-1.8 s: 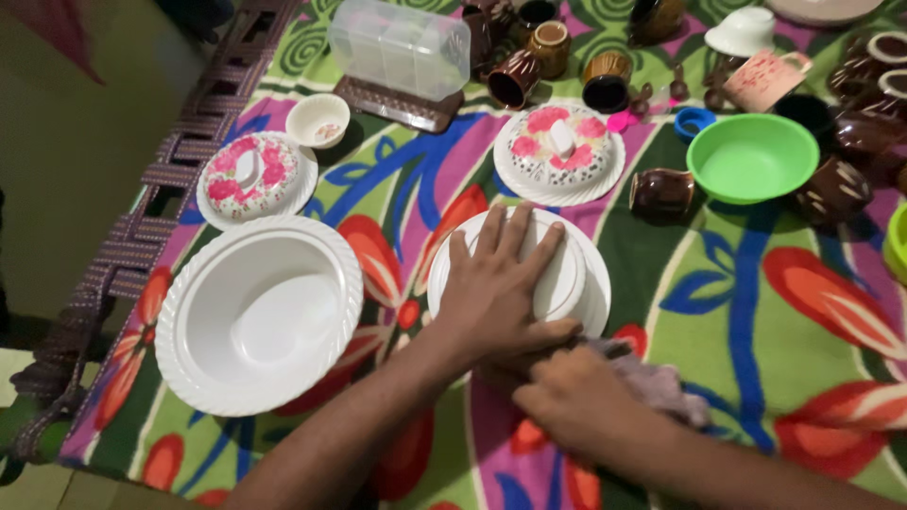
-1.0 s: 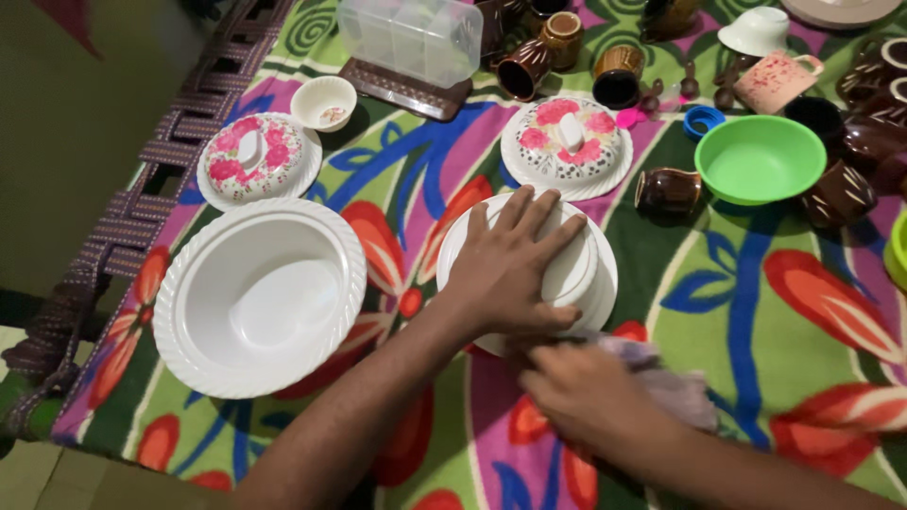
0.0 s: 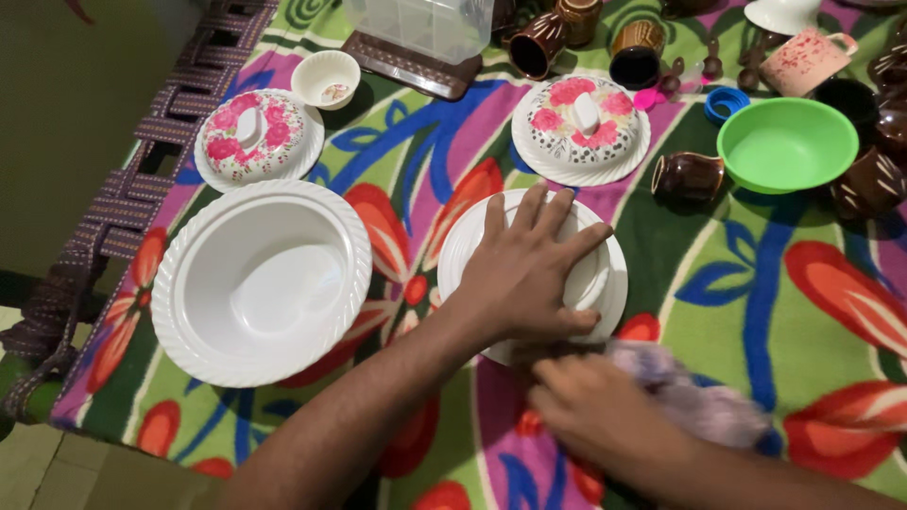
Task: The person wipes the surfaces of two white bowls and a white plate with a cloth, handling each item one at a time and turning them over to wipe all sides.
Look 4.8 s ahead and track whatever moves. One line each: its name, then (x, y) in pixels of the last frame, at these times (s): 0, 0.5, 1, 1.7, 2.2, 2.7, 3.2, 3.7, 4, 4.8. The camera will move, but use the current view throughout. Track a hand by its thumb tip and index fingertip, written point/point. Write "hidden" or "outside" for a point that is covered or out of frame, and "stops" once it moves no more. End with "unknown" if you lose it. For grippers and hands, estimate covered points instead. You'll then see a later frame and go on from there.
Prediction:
white bowl with ridged rim: (531, 276) (521, 287) (524, 277) (525, 280) (514, 274) (517, 283) (508, 280) (525, 291) (519, 298) (504, 309)
mauve wiping cloth: (680, 394) (671, 398) (675, 401) (624, 387) (628, 383) (623, 386) (647, 383) (643, 365) (647, 367) (672, 353)
left hand: (587, 321)/(602, 227) (606, 326)/(620, 226) (601, 313)/(591, 215) (562, 340)/(600, 248) (604, 299)/(586, 210) (574, 329)/(592, 247) (598, 293)/(555, 192) (571, 343)/(596, 242) (582, 340)/(597, 239) (544, 360)/(568, 258)
right hand: (558, 411)/(552, 395) (540, 425)/(536, 401) (550, 416)/(544, 394) (496, 402)/(491, 377) (490, 392)/(479, 362) (501, 414)/(508, 403) (554, 421)/(563, 405) (532, 414)/(527, 403) (531, 422)/(523, 404) (584, 423)/(563, 404)

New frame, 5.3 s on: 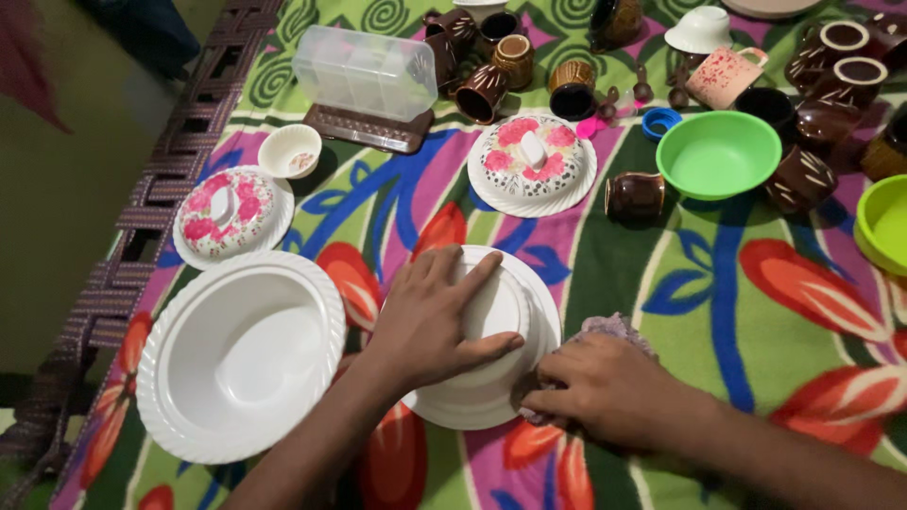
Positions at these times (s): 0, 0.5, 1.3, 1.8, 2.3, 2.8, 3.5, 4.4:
white bowl with ridged rim: (472, 336) (475, 326) (471, 320) (472, 330) (470, 325) (470, 325) (474, 325) (548, 325)
mauve wiping cloth: (609, 340) (629, 341) (631, 357) (615, 367) (615, 367) (624, 377) (579, 344) (510, 423)
left hand: (515, 345)/(491, 256) (545, 333)/(504, 247) (511, 370)/(529, 273) (516, 383)/(533, 288) (517, 359)/(498, 254) (520, 362)/(485, 254) (519, 353)/(485, 253) (426, 296)/(463, 293)
right hand: (551, 419)/(531, 404) (554, 411)/(540, 394) (542, 423)/(529, 411) (512, 443)/(501, 427) (533, 281)/(531, 265) (548, 311)/(528, 292) (526, 288)/(516, 274) (489, 390)/(463, 353)

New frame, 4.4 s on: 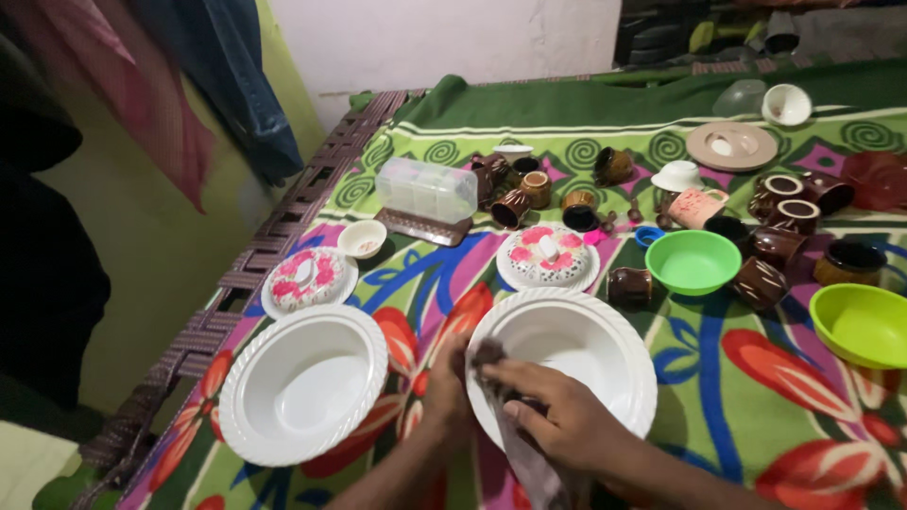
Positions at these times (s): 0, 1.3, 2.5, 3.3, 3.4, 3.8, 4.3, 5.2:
white bowl with ridged rim: (561, 371) (562, 379) (555, 383) (522, 348) (515, 341) (534, 348) (538, 362) (524, 323)
mauve wiping cloth: (527, 439) (527, 391) (533, 333) (560, 434) (589, 418) (536, 339) (518, 383) (658, 251)
left hand: (458, 337)/(489, 339) (481, 329)/(490, 310) (484, 341)/(484, 316) (462, 316)/(456, 281) (456, 310)/(449, 273) (478, 311)/(471, 271) (474, 326)/(470, 294) (450, 307)/(437, 278)
right hand: (510, 408)/(490, 377) (523, 378)/(527, 373) (574, 319)/(526, 286) (586, 478)/(540, 430) (613, 483)/(582, 442) (529, 330)/(520, 310) (508, 388)/(501, 379) (584, 282)/(580, 277)

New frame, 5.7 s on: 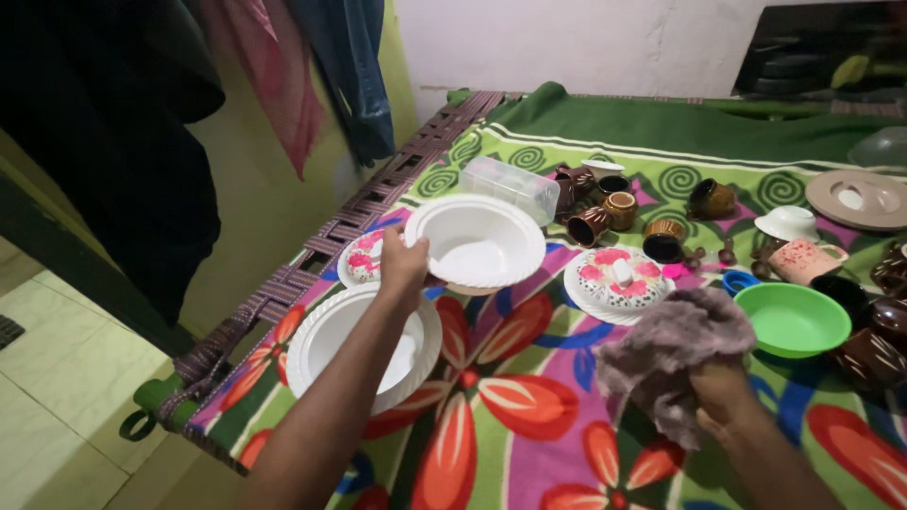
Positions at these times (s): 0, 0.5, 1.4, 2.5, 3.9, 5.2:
white bowl with ridged rim: (475, 244) (504, 259) (500, 267) stops
white bowl with ridged rim: (364, 348) (364, 348) (462, 392) (666, 404) (623, 445) (635, 447)
mauve wiping cloth: (669, 357) (644, 372) (776, 411) (656, 438) (638, 430) (618, 415)
left hand: (426, 237)/(413, 226) (450, 269)/(430, 233) (435, 362)/(431, 347) (557, 407)/(560, 358) outside/(745, 465) (627, 358)/(606, 374)
right hand: (675, 335)/(666, 324) (648, 375)/(631, 345) (851, 329)/(812, 288) outside/(758, 475) outside/(718, 448) outside/(714, 426)

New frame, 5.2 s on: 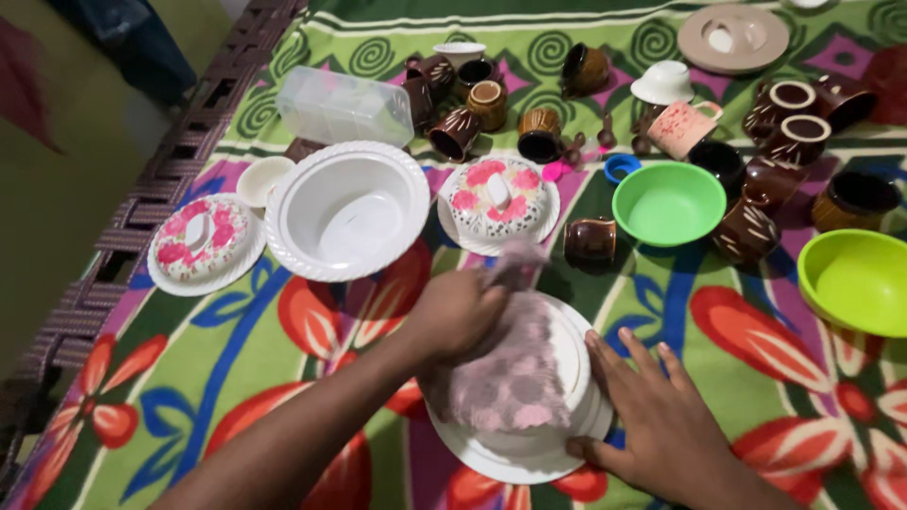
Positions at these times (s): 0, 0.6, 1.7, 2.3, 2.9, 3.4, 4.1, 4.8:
white bowl with ridged rim: (519, 385) (508, 374) (526, 388) (515, 379) (513, 373) (513, 386) (510, 394) (506, 405)
mauve wiping cloth: (499, 354) (536, 399) (508, 369) (533, 426) (527, 432) (321, 436) (582, 437) (503, 421)
left hand: (497, 291)/(482, 310) (584, 409)/(609, 349) (472, 314)/(483, 290) (539, 455)/(539, 371) (523, 417)/(523, 364) (314, 430)/(304, 401) (489, 483)/(512, 427) (389, 497)/(401, 470)
right hand: (569, 446)/(590, 341) (612, 440)/(594, 368) (574, 454)/(586, 345) (590, 453)/(590, 354) (584, 445)/(591, 350) (578, 436)/(593, 339) (717, 481)/(678, 422) (662, 458)/(634, 419)

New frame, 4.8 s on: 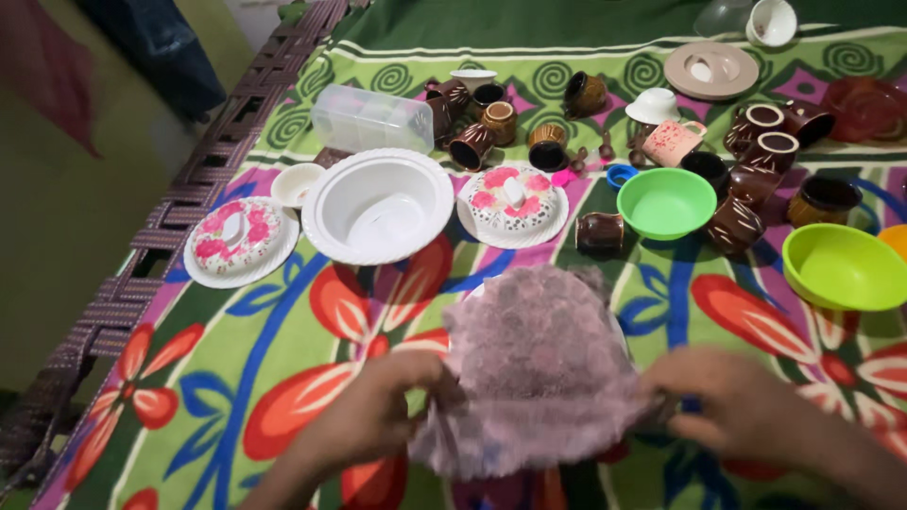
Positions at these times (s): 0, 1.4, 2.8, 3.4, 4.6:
mauve wiping cloth: (536, 375) (546, 395) (552, 383) (565, 375) (532, 392)
left hand: (438, 435)/(451, 407) (461, 428)/(479, 410) (446, 388)/(446, 369) (424, 382)/(433, 365) (399, 408)/(408, 378)
right hand: (676, 416)/(650, 380) (679, 408)/(655, 397) (682, 385)/(694, 373) (716, 363)/(692, 338) (698, 408)/(624, 367)

